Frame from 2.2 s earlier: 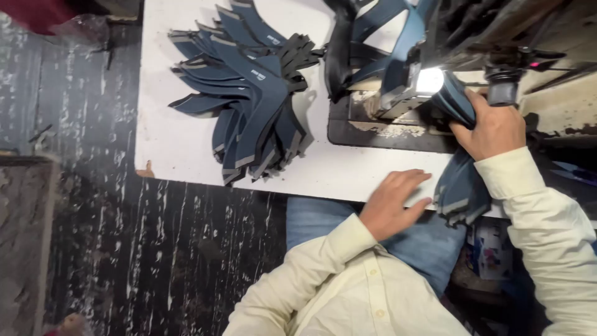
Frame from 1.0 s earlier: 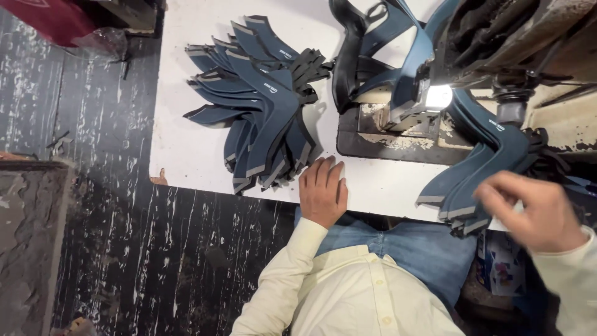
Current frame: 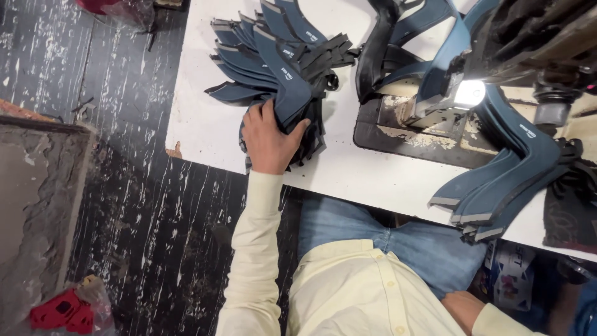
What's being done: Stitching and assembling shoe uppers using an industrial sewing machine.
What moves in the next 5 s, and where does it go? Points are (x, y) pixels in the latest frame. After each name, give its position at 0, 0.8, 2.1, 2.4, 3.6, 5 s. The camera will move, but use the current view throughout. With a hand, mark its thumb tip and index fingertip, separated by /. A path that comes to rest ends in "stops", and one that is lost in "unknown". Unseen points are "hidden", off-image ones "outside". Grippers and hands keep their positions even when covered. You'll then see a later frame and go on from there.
bunch of blue shoe uppers: (291, 98) (315, 86) (299, 96) (297, 95) (295, 107) (518, 167)
left hand: (303, 122)/(271, 99) (309, 105)/(293, 90) (304, 110)/(286, 93) (304, 111)/(285, 93) (319, 131)/(296, 114) (296, 124)/(259, 106)

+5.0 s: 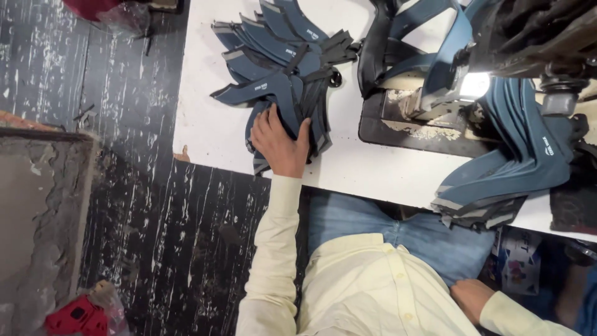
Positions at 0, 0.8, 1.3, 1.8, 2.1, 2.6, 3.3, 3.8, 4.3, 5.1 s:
bunch of blue shoe uppers: (285, 93) (303, 64) (300, 54) (296, 57) stops
blue V-shaped shoe upper: (552, 168) (552, 168) (552, 168) (549, 153) (495, 192) (447, 195) (439, 170) (423, 135) (426, 89) (432, 71)
left hand: (308, 122)/(270, 105) (320, 101)/(289, 73) (318, 93)/(286, 58) (477, 214)/(467, 176) (480, 181)/(476, 141) (444, 130)/(441, 92) (452, 151)/(432, 103) (436, 118)/(438, 77) (447, 65)/(457, 21) (442, 65)/(452, 46)
right hand: (452, 309)/(455, 300) (451, 309)/(460, 302) (460, 297)/(465, 294) (552, 139)/(581, 123) (498, 183)/(535, 162) (463, 128)/(468, 105) (464, 106)/(464, 95) (462, 107)/(464, 94) (465, 100)/(469, 87) outside

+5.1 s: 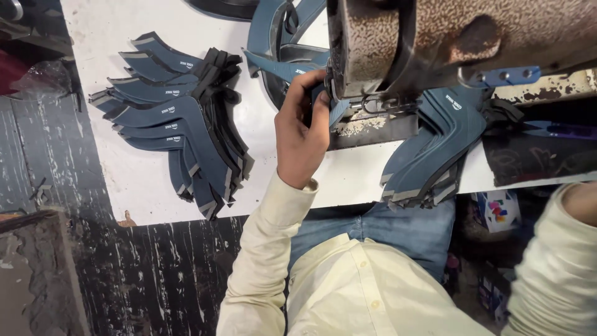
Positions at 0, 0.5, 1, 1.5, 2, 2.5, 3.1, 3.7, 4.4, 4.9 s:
blue V-shaped shoe upper: (328, 93) (331, 97) (324, 84) (328, 99) (321, 77) (324, 67) (313, 64) (313, 64) (313, 64) hidden
blue V-shaped shoe upper: hidden hidden hidden hidden (474, 136) (474, 136) (470, 149) (375, 208) (351, 184) (333, 151)
left hand: (326, 97)/(327, 77) (330, 105)/(330, 83) (336, 99)/(345, 74) (331, 122)/(328, 110) (348, 168)/(319, 134) (333, 146)/(310, 108) (337, 146)/(329, 124) (334, 157)/(327, 125) (343, 180)/(320, 140) (323, 138)/(315, 99)

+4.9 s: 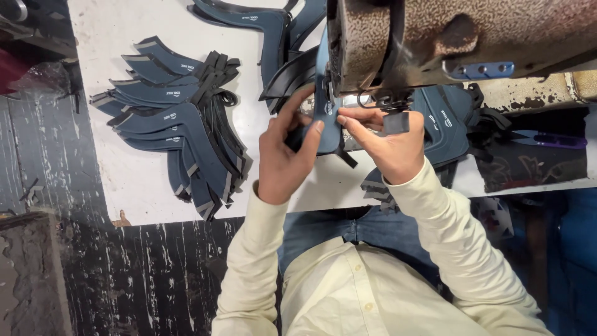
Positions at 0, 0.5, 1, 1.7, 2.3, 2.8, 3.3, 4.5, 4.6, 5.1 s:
blue V-shaped shoe upper: (326, 138) (325, 101) (315, 91) (313, 88) (307, 82) (311, 97) (316, 70) (289, 78) stops
blue V-shaped shoe upper: hidden hidden (453, 136) (453, 136) (453, 136) (453, 136) (453, 136) (465, 133) (469, 129) (366, 206)
left hand: (318, 127)/(310, 90) (316, 86)/(302, 46) (321, 98)/(321, 78) (326, 101)/(326, 73) (324, 97)/(321, 91) (325, 115)/(319, 94) (330, 128)/(311, 99) (347, 157)/(342, 146) (346, 161)/(343, 150) (335, 161)/(323, 126)
right hand: (346, 122)/(345, 109) (351, 118)/(353, 111) (529, 119)/(525, 102) unknown

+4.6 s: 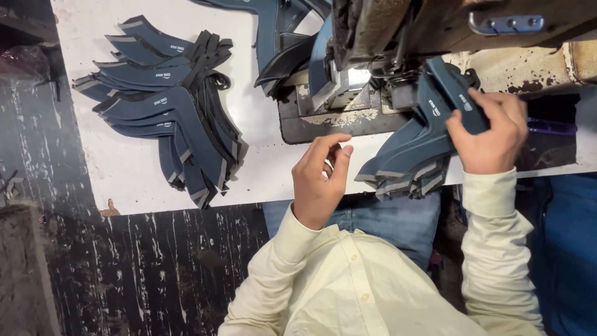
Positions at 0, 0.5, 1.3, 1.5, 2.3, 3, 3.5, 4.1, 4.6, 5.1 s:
blue V-shaped shoe upper: (474, 121) (372, 197) (353, 163) (344, 150) (334, 87) (326, 75) (322, 73) (316, 67) (324, 68) (323, 37)
left hand: (352, 151)/(348, 140) (341, 151)/(330, 113) (341, 135)/(314, 92) (337, 151)/(317, 110) (326, 72)/(313, 25) (325, 82)/(324, 61) (322, 77)/(322, 55) (326, 80)/(329, 57) (332, 98)/(325, 77) (344, 145)/(316, 108)
right hand: (462, 122)/(476, 100) (388, 152)/(380, 127) (349, 108)/(346, 95) (352, 107)/(351, 95) (359, 105)/(366, 88) (518, 114)/(524, 93) unknown

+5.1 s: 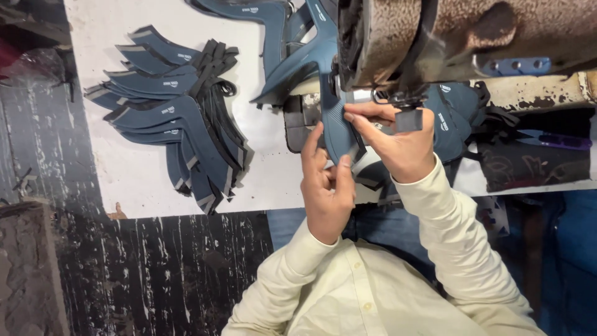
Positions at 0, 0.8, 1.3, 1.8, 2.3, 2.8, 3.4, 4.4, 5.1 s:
stack of blue shoe uppers: (452, 131) (452, 131) (452, 131) (438, 144) (435, 145) (442, 136) stops
blue V-shaped shoe upper: (451, 140) (448, 138) (370, 194) (336, 203) (352, 204) (352, 194) (349, 201) (355, 202) (351, 200)
left hand: (345, 160)/(318, 124) (321, 106)/(313, 67) (341, 162)/(340, 150) (305, 170)/(308, 166) (325, 166)/(323, 153) (323, 161)/(288, 123) (298, 161)/(309, 156) (334, 167)/(330, 159) (329, 164)/(327, 159)
right hand: (354, 119)/(350, 107) (426, 123)/(457, 92) (364, 190)/(376, 160) (429, 112)/(440, 79) (417, 115)/(428, 76) (344, 211)/(338, 199) (339, 214)/(331, 209) (345, 215)/(336, 210) (360, 193)/(355, 179)

